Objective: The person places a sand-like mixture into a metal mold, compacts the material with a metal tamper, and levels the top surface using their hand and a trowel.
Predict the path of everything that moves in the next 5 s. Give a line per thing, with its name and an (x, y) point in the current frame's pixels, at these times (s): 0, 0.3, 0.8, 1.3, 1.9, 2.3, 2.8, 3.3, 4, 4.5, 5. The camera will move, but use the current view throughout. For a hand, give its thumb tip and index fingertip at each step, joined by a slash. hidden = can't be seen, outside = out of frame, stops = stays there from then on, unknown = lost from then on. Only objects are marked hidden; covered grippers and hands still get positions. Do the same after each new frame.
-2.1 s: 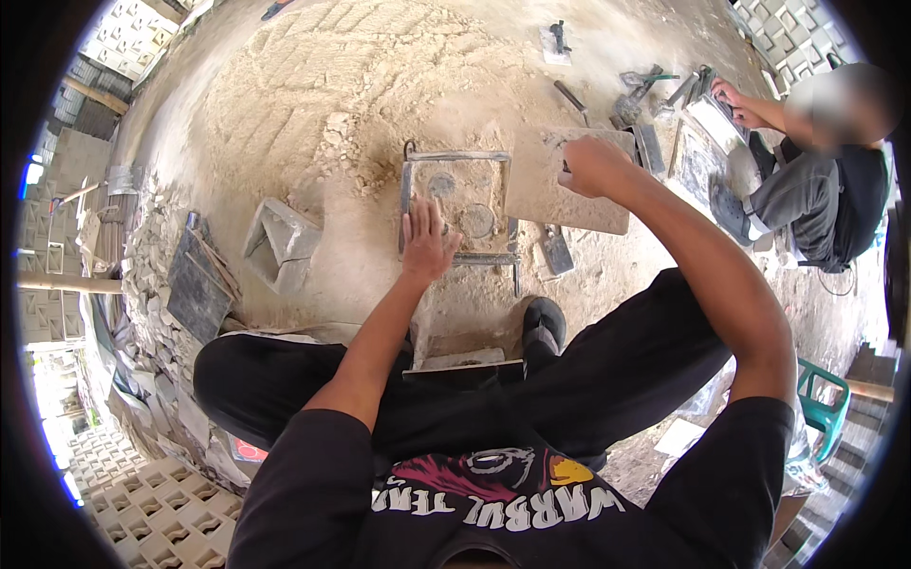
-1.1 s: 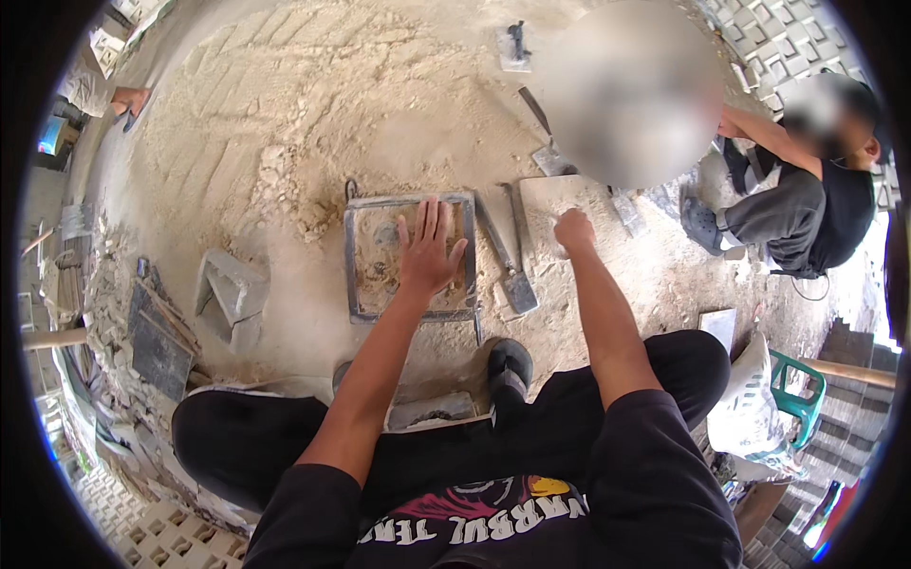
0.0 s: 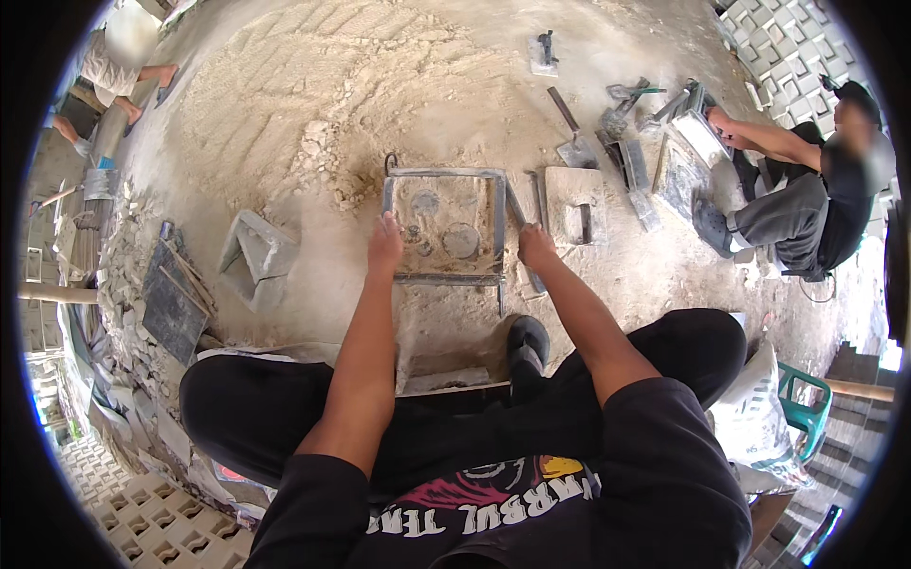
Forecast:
metal tamper with flat head: (520, 225) (520, 225) (525, 227) (564, 138) (518, 216) (497, 223) (501, 240) (504, 241) (514, 222) (509, 194) (508, 161)
left hand: (392, 216)/(382, 217) (399, 216)/(385, 219) (401, 216)/(386, 226) (393, 165)/(371, 163) (418, 209)/(403, 194) (423, 209)/(407, 194) (427, 218)/(404, 204) (424, 218)/(402, 208) (419, 220)/(397, 206) (426, 219)/(405, 204) (427, 222)/(407, 207)
right hand: (525, 243)/(527, 232) (533, 233)/(538, 226) (524, 234)/(534, 226) (551, 109)/(547, 140) (520, 165)/(520, 207) (504, 187)/(508, 226) (505, 200)/(508, 238) (495, 191)/(503, 233) (488, 168)/(494, 204) (492, 143)/(494, 177) (498, 114)/(501, 150)

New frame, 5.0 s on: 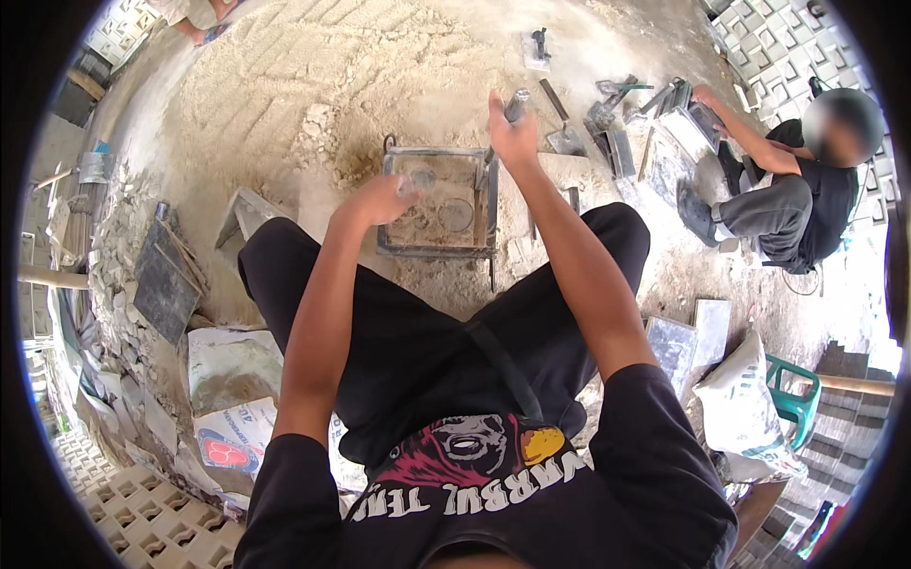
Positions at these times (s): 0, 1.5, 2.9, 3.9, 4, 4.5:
metal tamper with flat head: (507, 125) (523, 154) (519, 155) (537, 145) (523, 144) (509, 121)
left hand: (424, 195)/(404, 184) (424, 196)/(405, 184) (446, 173)/(436, 157) (432, 167)/(417, 152) (434, 151)/(417, 137) (448, 160)/(429, 147)
right hand: (494, 96)/(495, 129) (516, 120)/(515, 150) (516, 119)/(518, 155) (534, 108)/(528, 146) (527, 98)/(522, 137) (524, 71)/(516, 109)

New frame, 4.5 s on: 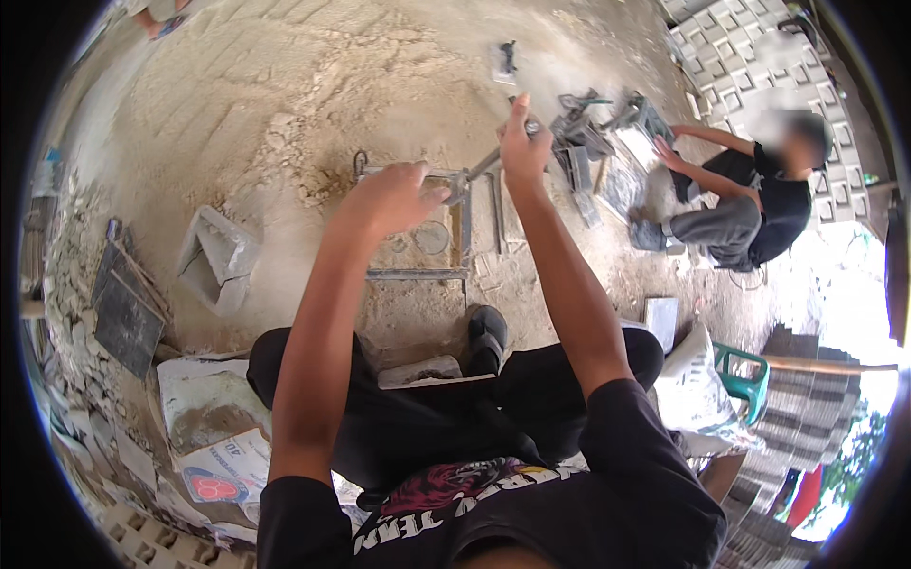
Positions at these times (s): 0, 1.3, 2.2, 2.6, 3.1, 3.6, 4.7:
metal tamper with flat head: (498, 154) (499, 236) (502, 251) (495, 247) (494, 250) (488, 250) (482, 255)
left hand: (445, 196)/(419, 176) (423, 219)/(395, 197) (437, 233)/(407, 206) (431, 229)/(407, 205) (433, 225)/(405, 204) (432, 224)/(407, 203) (424, 217)/(398, 192)
right hand: (519, 106)/(506, 141) (521, 185)/(505, 222) (522, 208)/(511, 245) (510, 197)/(499, 235) (510, 203)/(497, 239) (506, 205)/(494, 241) (472, 219)/(469, 256)

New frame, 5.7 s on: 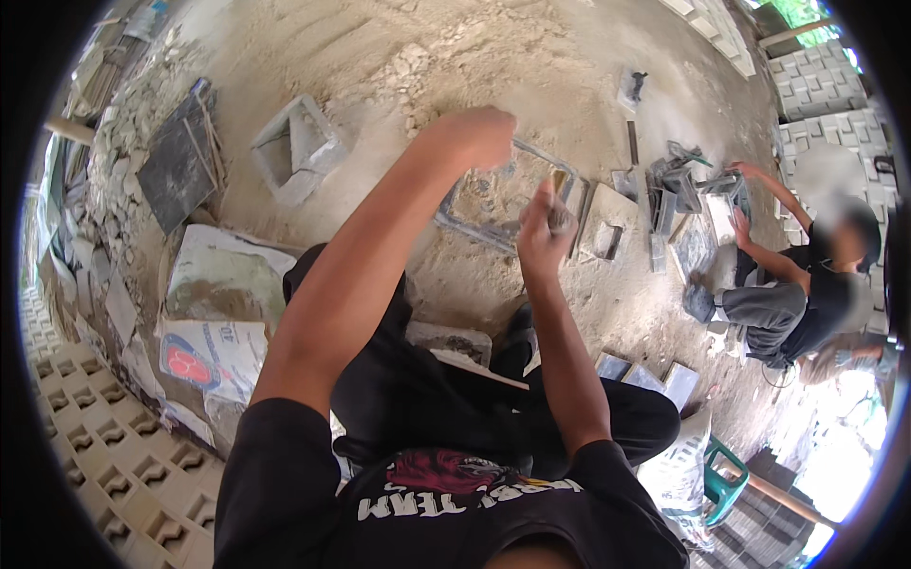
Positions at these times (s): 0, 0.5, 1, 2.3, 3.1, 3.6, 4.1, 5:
metal tamper with flat head: (537, 225) (518, 211) (491, 198) (530, 216) (558, 230) (528, 213) (503, 200) (502, 187)
left hand: (498, 148)/(496, 134) (463, 124)/(479, 108) (442, 114)/(462, 97) (491, 126)/(479, 109) (501, 137)/(488, 119) (493, 134)/(487, 122) (455, 121)/(471, 108) (476, 121)/(461, 108)
right hand: (544, 178)/(534, 217) (535, 170)/(523, 211) (499, 155)/(495, 197) (556, 173)/(540, 214) (593, 191)/(579, 233) (548, 167)/(530, 208) (503, 151)/(495, 186) (509, 145)/(493, 177)

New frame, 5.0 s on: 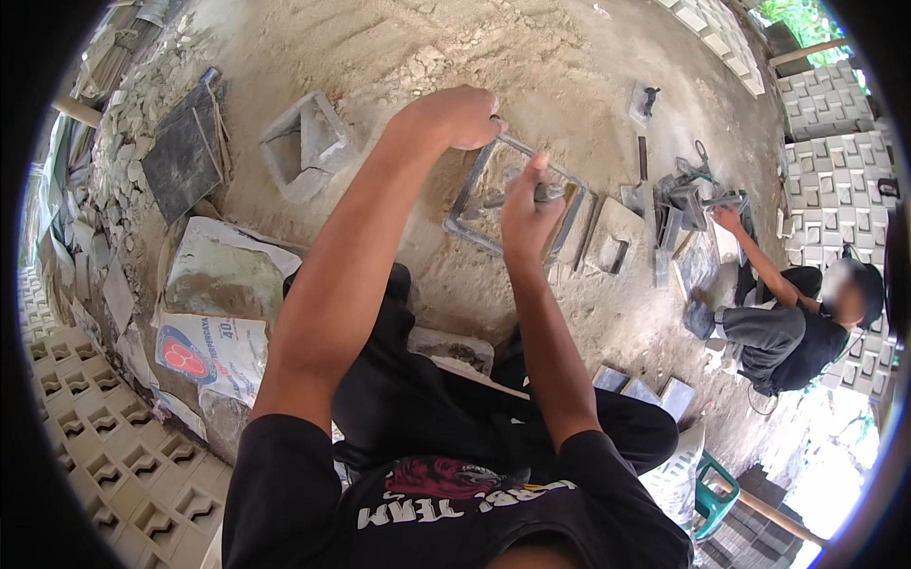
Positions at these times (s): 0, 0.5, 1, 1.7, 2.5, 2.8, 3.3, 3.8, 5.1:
metal tamper with flat head: (518, 198) (513, 199) (508, 205) (514, 170) (522, 119) (533, 112) (537, 116) (569, 130) (548, 129)
left hand: (496, 129)/(480, 114) (501, 128)/(485, 112) (501, 128)/(486, 111) (449, 128)/(463, 112) (472, 137)/(462, 120) (466, 138)/(455, 123) (472, 141)/(458, 119) (479, 144)/(462, 124) (480, 144)/(463, 125)
right hand: (529, 156)/(510, 186) (519, 158)/(506, 192) (499, 170)/(493, 203) (526, 129)/(513, 161) (536, 78)/(527, 102) (541, 72)/(533, 95) (561, 58)/(551, 91) (610, 83)/(584, 106) (570, 78)/(570, 115)

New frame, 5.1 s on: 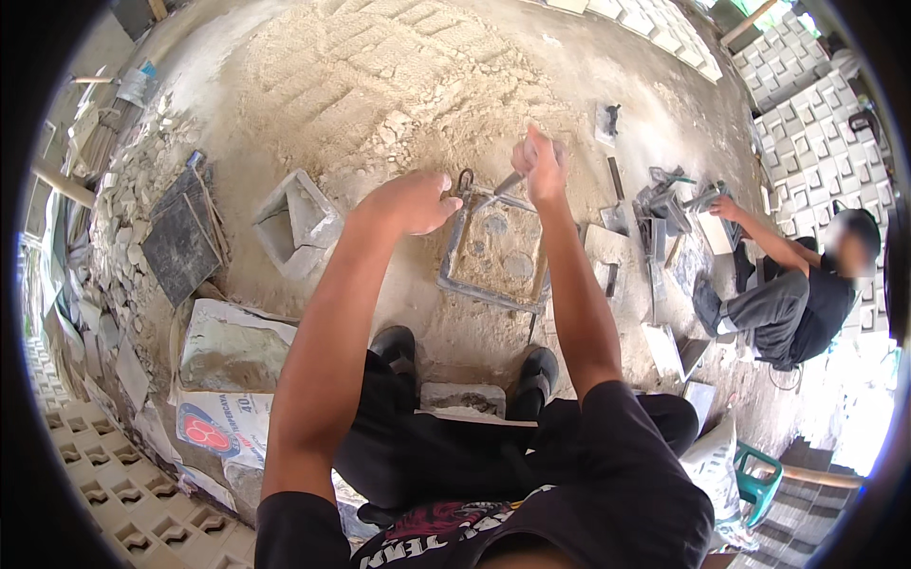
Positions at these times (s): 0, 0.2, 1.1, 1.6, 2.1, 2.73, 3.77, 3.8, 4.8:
metal tamper with flat head: (515, 178) (512, 180) (508, 204) (497, 223) (491, 213) (492, 249) (531, 273) (532, 271) (551, 224)
left hand: (455, 205)/(437, 188) (455, 200)/(438, 182) (461, 207)/(442, 191) (466, 207)/(443, 189) (471, 209)/(447, 195) (476, 210)/(459, 194) stops
right hand: (527, 124)/(533, 160) (530, 134)/(538, 162) (534, 176)/(533, 203) (516, 192)/(516, 220) (505, 173)/(510, 201) (502, 226)/(517, 249) (555, 263)/(564, 281) (558, 264)/(567, 281) (583, 171)/(565, 205)

